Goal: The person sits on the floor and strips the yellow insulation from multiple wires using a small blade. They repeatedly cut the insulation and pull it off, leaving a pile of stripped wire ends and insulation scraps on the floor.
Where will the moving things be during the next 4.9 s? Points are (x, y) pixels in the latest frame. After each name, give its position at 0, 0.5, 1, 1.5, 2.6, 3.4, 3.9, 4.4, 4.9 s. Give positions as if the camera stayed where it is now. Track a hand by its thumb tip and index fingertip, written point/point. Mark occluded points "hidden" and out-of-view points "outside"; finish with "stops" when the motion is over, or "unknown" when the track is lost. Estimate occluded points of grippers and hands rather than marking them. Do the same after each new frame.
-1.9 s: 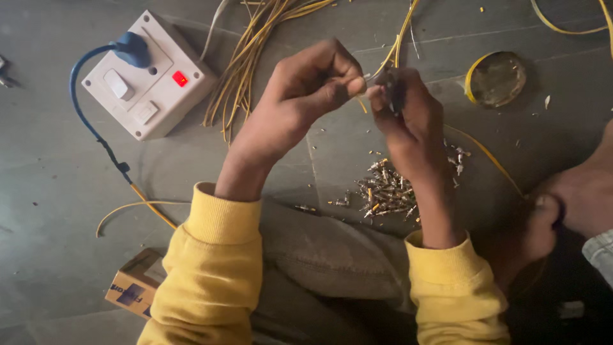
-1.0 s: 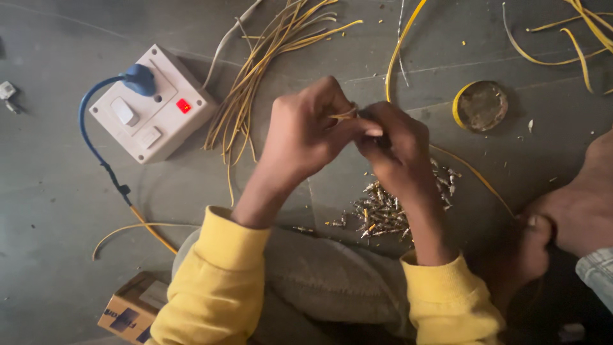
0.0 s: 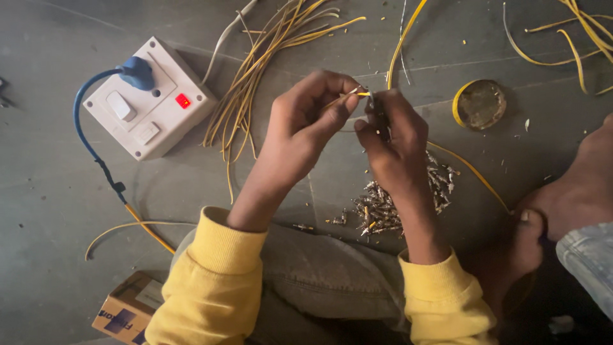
wire cutter with red and blue handles: (379, 117) (369, 122) (366, 117) (361, 114) (334, 156) stops
round yellow tin of flux: (479, 104) (479, 104) (479, 104) (479, 104) (371, 110) (392, 104) (377, 113) (367, 119) (364, 119)
short yellow and white wire: (352, 93) (339, 113) (338, 85) (332, 74) (341, 102) (341, 93) stops
left hand: (351, 102)/(356, 92) (370, 118)/(328, 113) (339, 90)/(348, 85) (328, 77)/(327, 68) (348, 92)/(332, 94) (345, 96)/(327, 98) (348, 102)/(335, 94) (348, 103)/(335, 98) (348, 99)/(341, 100)
right hand: (359, 122)/(370, 111) (360, 128)/(365, 116) (351, 125)/(351, 121) (350, 119)/(372, 81) (340, 123)/(412, 96) (361, 121)/(435, 101) (350, 128)/(417, 107) (342, 132)/(405, 111) (347, 129)/(396, 111)

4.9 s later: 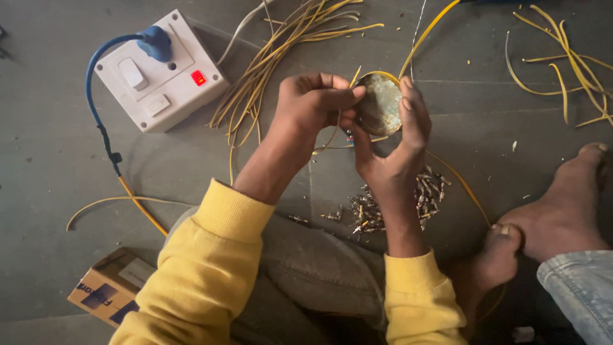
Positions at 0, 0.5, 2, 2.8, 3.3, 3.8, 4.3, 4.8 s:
round yellow tin of flux: (379, 103) (381, 103) (384, 103) (385, 105) (386, 104) (386, 103) (392, 106) (398, 99)
short yellow and white wire: (350, 88) (352, 88) (360, 95) (360, 93) (361, 97) (365, 99) (365, 101) (362, 95)
left hand: (358, 91)/(351, 92) (360, 93)/(346, 86) (365, 97)/(353, 98) (364, 98)/(351, 101) (365, 102)/(352, 107) (369, 106)/(355, 112) (368, 108)/(354, 110) (364, 103)/(349, 104)

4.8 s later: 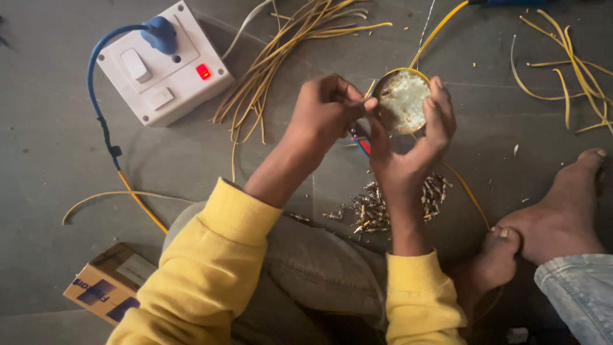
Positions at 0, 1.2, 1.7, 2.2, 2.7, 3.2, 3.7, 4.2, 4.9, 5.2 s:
wire cutter with red and blue handles: (359, 137) (359, 137) (359, 137) (359, 137) (374, 149) (401, 105) (399, 110) (381, 114) stops
round yellow tin of flux: (402, 101) (375, 109) (375, 109) (375, 109) (389, 81) (361, 100) stops
short yellow and white wire: (367, 95) (556, 79) (543, 62) (543, 62) (543, 62) hidden hidden hidden hidden hidden
short yellow and white wire: hidden hidden hidden hidden hidden (355, 90) (365, 67) (358, 44) stops
left hand: (372, 103)/(356, 104) (390, 35)/(390, 61) (280, 31)/(279, 20) (307, 33)/(314, 16) (309, 8)/outside (349, 61)/(351, 51) (369, 60)/(360, 36) (366, 69)/(366, 79) stops
right hand: (372, 113)/(427, 98) outside (438, 105)/(444, 104) (346, 142)/(358, 112) (367, 160)/(374, 149) (380, 104)/(372, 103) (370, 107)/(367, 106) (369, 112)/(372, 111) (367, 109)/(380, 99) (367, 107)/(381, 105)

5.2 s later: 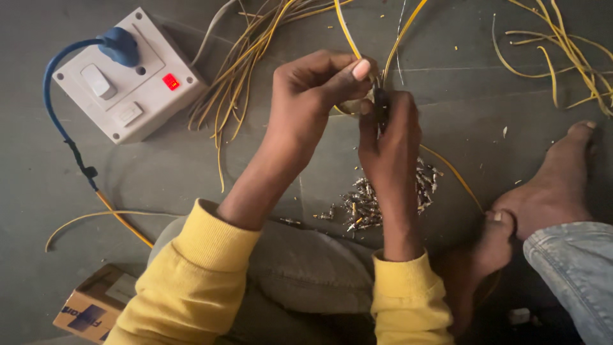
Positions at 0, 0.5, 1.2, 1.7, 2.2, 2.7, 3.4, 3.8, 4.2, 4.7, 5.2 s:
wire cutter with red and blue handles: (381, 107) (381, 109) (382, 115) (381, 118) (376, 117) (366, 121) (371, 129) (364, 129) stops
short yellow and white wire: (349, 36) (344, 39) (355, 48) (359, 55) (367, 48) (362, 45) (365, 39) (367, 34) (354, 30) (358, 31) (362, 32)
left hand: (360, 67)/(364, 74) (361, 68)/(366, 74) (366, 79)/(369, 82) (368, 89)/(370, 88) (372, 86)/(379, 84) (369, 78)/(375, 80) (372, 89)/(380, 82) (374, 82)/(386, 80) (376, 80)/(385, 77) (385, 72)/(390, 69) (383, 79)/(383, 74)
right hand: (365, 103)/(381, 100) (368, 107)/(379, 106) (368, 108)/(380, 106) (367, 109)/(379, 106) (364, 110)/(378, 105) (362, 111)/(377, 105) (365, 109)/(378, 103) (365, 112)/(378, 98) (364, 113)/(376, 96) (376, 116)/(388, 84) (385, 106)/(384, 82)

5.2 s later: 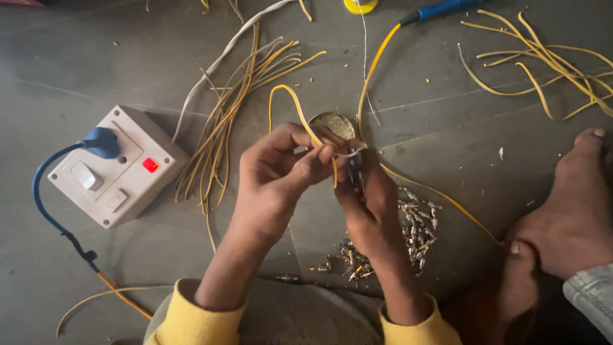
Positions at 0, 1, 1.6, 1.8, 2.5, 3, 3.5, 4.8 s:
wire cutter with red and blue handles: (356, 172) (358, 168) (366, 186) (364, 185) (381, 173) (382, 188) (368, 191) (369, 181)
short yellow and white wire: (300, 111) (333, 163) (344, 170) (343, 169) (336, 174) (351, 174) (349, 177) (343, 165)
left hand: (323, 155)/(324, 149) (347, 162)/(316, 161) (332, 178)/(339, 164) (324, 183)/(340, 165) (333, 185)/(346, 165) (340, 182)/(341, 173) (336, 187)/(341, 173) (338, 176)/(349, 153)
right hand: (341, 170)/(339, 145) (345, 173)/(344, 163) (347, 173)/(352, 163) (345, 174)/(355, 166) (353, 173)/(360, 154) (362, 172)/(367, 164) (349, 180)/(359, 168) (346, 171)/(354, 160)

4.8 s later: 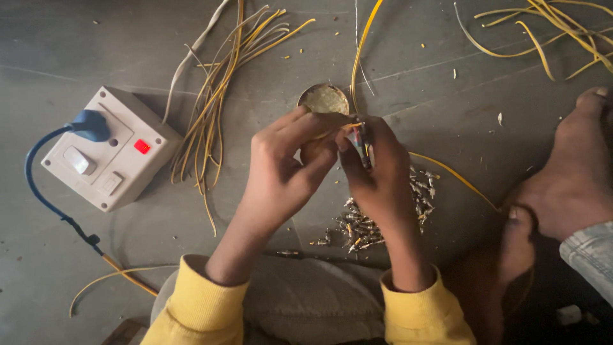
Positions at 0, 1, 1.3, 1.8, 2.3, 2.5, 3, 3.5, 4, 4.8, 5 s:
wire cutter with red and blue handles: (364, 145) (361, 149) (363, 156) (401, 114) (412, 118) stops
round yellow tin of flux: (324, 106) (324, 106) (324, 106) (324, 106) (334, 108) (323, 121) (314, 132) (331, 123) stops
short yellow and white wire: (337, 130) (330, 132) (326, 134) (274, 72) (214, 133) (237, 190) (233, 186) (222, 195) (230, 194) stops
left hand: (331, 141)/(342, 116) (331, 145)/(336, 121) (346, 147)/(333, 132) (299, 108)/(272, 95) (305, 132)/(309, 115) (320, 127)/(319, 125) (311, 119)/(306, 118) (320, 114)/(320, 114) (310, 113)/(308, 114) (318, 116)/(317, 108) (319, 116)/(318, 110)
right hand: (341, 138)/(349, 126) (341, 137)/(351, 137) (342, 150)/(345, 144) (377, 114)/(415, 92) (323, 135)/(375, 77) (315, 138)/(376, 88) (308, 146)/(353, 102) (318, 139)/(375, 97) (313, 143)/(371, 98) (317, 142)/(364, 105) (317, 142)/(369, 98)

